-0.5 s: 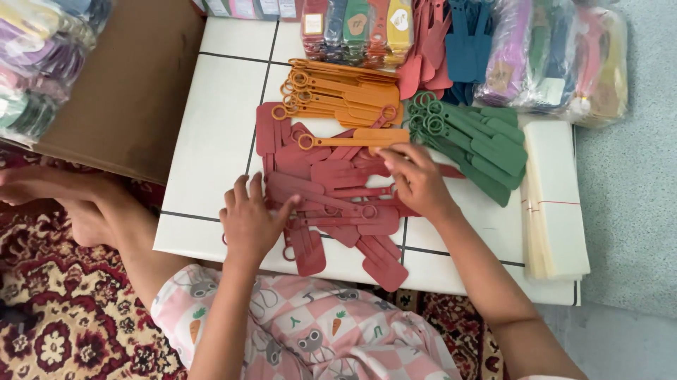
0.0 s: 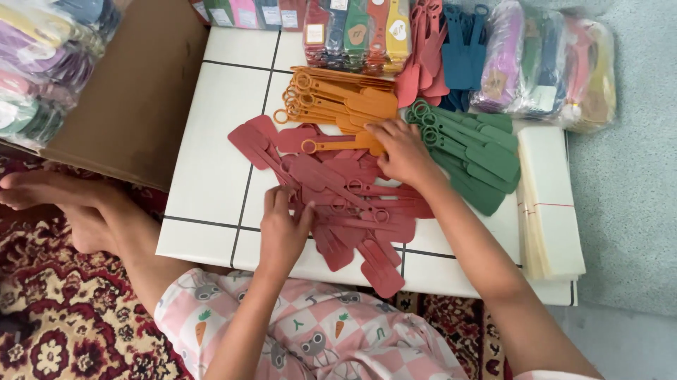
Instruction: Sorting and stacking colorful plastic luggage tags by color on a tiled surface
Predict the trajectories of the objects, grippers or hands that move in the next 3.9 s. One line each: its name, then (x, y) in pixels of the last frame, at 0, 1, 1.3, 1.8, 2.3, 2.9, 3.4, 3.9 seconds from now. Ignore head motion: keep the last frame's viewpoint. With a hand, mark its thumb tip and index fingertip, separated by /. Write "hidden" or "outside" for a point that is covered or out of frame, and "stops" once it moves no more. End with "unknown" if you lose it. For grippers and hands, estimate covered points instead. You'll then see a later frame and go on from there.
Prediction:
orange plastic tag: (349, 144) (354, 118) stops
pile of dark red plastic tags: (341, 198) (350, 202) (347, 190) (357, 193) (357, 191) stops
left hand: (310, 205)/(293, 193) (307, 252)/(320, 195) (335, 234)/(320, 163) (339, 256)/(345, 184) (365, 229)/(351, 195) (335, 206)/(326, 191) stops
right hand: (382, 156)/(367, 129) (364, 175)/(368, 152) (407, 170)/(407, 149) (477, 193)/(487, 149) (436, 146)/(443, 127) (423, 67)/(412, 50) (522, 146)/(564, 132) (544, 166)/(582, 154)

